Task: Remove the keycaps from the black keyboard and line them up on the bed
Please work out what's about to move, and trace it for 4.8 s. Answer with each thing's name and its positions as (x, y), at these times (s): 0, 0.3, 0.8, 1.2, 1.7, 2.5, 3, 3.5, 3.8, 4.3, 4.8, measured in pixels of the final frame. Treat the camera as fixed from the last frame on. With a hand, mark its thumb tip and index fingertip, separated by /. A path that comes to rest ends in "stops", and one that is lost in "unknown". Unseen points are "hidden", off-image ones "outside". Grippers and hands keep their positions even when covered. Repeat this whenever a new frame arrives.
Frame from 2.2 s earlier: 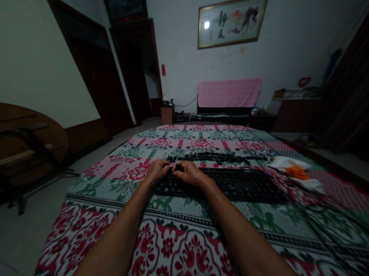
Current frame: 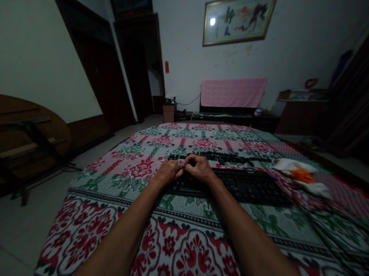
black keycap: (187, 163) (193, 157) (196, 157) (196, 158) (196, 158) hidden hidden hidden hidden hidden hidden
left hand: (181, 170)/(181, 171) (176, 164)/(179, 162) (179, 159)/(181, 156) (180, 159)/(182, 158) (178, 159)/(180, 159) (176, 165)/(178, 166) (175, 166)/(177, 166) (176, 166)/(178, 165) (176, 165)/(178, 165) (185, 169)/(189, 169) (185, 173)/(188, 175)
right hand: (188, 165)/(185, 164) (193, 158)/(193, 158) (196, 159)/(194, 159) (195, 159)/(193, 159) (195, 160)/(193, 159) (183, 172)/(180, 172) (182, 173)/(179, 173) (182, 171)/(180, 170) (186, 163)/(186, 161) (188, 161)/(188, 159) (191, 168)/(189, 167)

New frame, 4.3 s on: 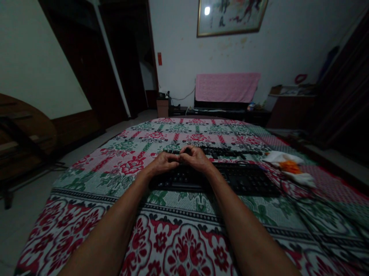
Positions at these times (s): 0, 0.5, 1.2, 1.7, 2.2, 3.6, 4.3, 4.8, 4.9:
small thin prying tool: hidden hidden (170, 155) (177, 152) (176, 153) (169, 157) (173, 163) (180, 165) (178, 164)
black keycap: (179, 159) (183, 161) (192, 153) (192, 152) (192, 152) hidden hidden hidden hidden
left hand: (178, 164)/(182, 164) (178, 168)/(181, 170) (170, 158)/(173, 154) (177, 155)/(179, 151) (176, 155)/(180, 151) (174, 164)/(172, 164) (179, 169)/(178, 173) (183, 169)/(180, 172) (183, 167)/(179, 172)
right hand: (181, 155)/(181, 153) (183, 163)/(182, 162) (192, 153)/(191, 153) (192, 154)/(190, 153) (192, 154)/(190, 153) (195, 169)/(190, 166) (193, 172)/(188, 168) stops

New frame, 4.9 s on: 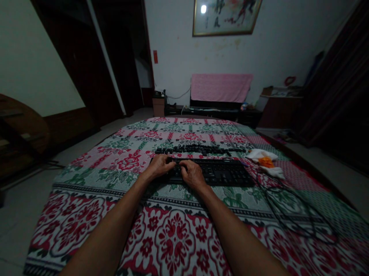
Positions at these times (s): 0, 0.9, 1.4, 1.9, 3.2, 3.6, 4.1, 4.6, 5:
small thin prying tool: (170, 160) (166, 158) (163, 154) (167, 156) (153, 153) (154, 154) (157, 155) (169, 160) (172, 159)
black keycap: hidden hidden hidden (180, 164) (177, 154) (175, 151) hidden hidden hidden
left hand: (174, 163)/(171, 167) (170, 163)/(168, 168) (171, 158)/(171, 163) (177, 159)/(177, 162) (159, 153)/(161, 155) (160, 153)/(161, 156) (164, 155)/(165, 158) (173, 163)/(172, 168) (175, 161)/(174, 165)
right hand: (183, 167)/(179, 165) (184, 168)/(179, 164) (180, 168)/(177, 163) (181, 167)/(178, 165) (177, 156)/(178, 157) (175, 153)/(175, 154) (180, 150)/(177, 150) (189, 161)/(185, 160) (189, 163)/(185, 160)

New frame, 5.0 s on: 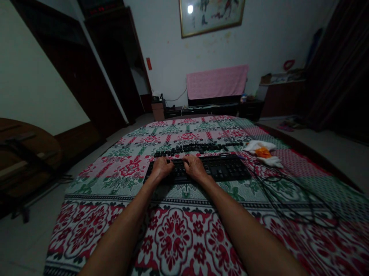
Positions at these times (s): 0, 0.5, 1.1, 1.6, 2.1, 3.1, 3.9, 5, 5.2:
small thin prying tool: (169, 161) (173, 156) (164, 158) (159, 156) (153, 155) stops
black keycap: hidden hidden (176, 165) (178, 160) (183, 154) (178, 154) stops
left hand: (171, 162)/(171, 166) (172, 160)/(175, 159) (172, 160)/(172, 159) (173, 156)/(172, 154) (162, 151)/(160, 151) stops
right hand: (186, 162)/(182, 161) (186, 163)/(182, 160) (179, 167)/(175, 162) (180, 161)/(181, 157) (183, 157)/(181, 155) (179, 156)/(179, 155) (179, 156)/(178, 154) stops

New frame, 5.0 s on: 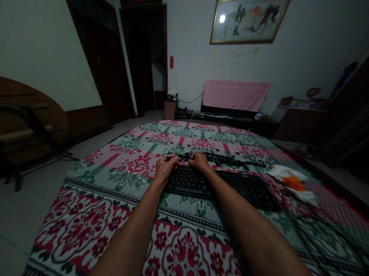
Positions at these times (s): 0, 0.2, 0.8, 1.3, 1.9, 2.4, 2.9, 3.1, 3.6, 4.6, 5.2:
small thin prying tool: (169, 158) (169, 158) (179, 163) (176, 162) (174, 162) (182, 166) (171, 162) (172, 163) (182, 162) (186, 153) (175, 149)
left hand: (179, 156)/(176, 156) (179, 156)/(176, 156) (190, 166)/(187, 167) (188, 166)/(183, 166) (183, 165)/(179, 167) (184, 167)/(182, 166) (179, 165)/(178, 166) (178, 165)/(177, 166) (184, 166)/(182, 164) (196, 158)/(193, 153) (184, 147)/(182, 148)
right hand: (191, 161)/(191, 160) (190, 161)/(190, 160) (200, 189)/(198, 168) (200, 201)/(196, 166) (191, 195)/(190, 165) (191, 195)/(190, 167) (190, 194)/(190, 166) (191, 195)/(190, 167) (190, 194)/(190, 168) (198, 164)/(194, 164) (199, 162)/(198, 159)

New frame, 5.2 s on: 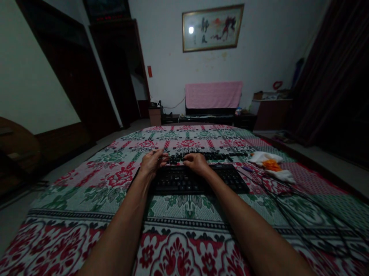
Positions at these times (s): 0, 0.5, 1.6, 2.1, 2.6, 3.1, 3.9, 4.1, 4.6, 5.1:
left hand: (164, 149)/(163, 151) (161, 150)/(161, 152) (159, 150)/(158, 151) (157, 150)/(156, 151) (157, 151)/(156, 151) (158, 151)/(158, 152) (165, 173)/(169, 169) (165, 181)/(170, 175) (165, 182)/(167, 175) (164, 180)/(164, 174)
right hand: (184, 162)/(183, 159) (183, 162)/(182, 159) (181, 161)/(181, 162) (181, 163)/(182, 164) (181, 163)/(182, 164) (181, 162)/(180, 161) (196, 175)/(192, 173) (196, 179)/(193, 177) stops

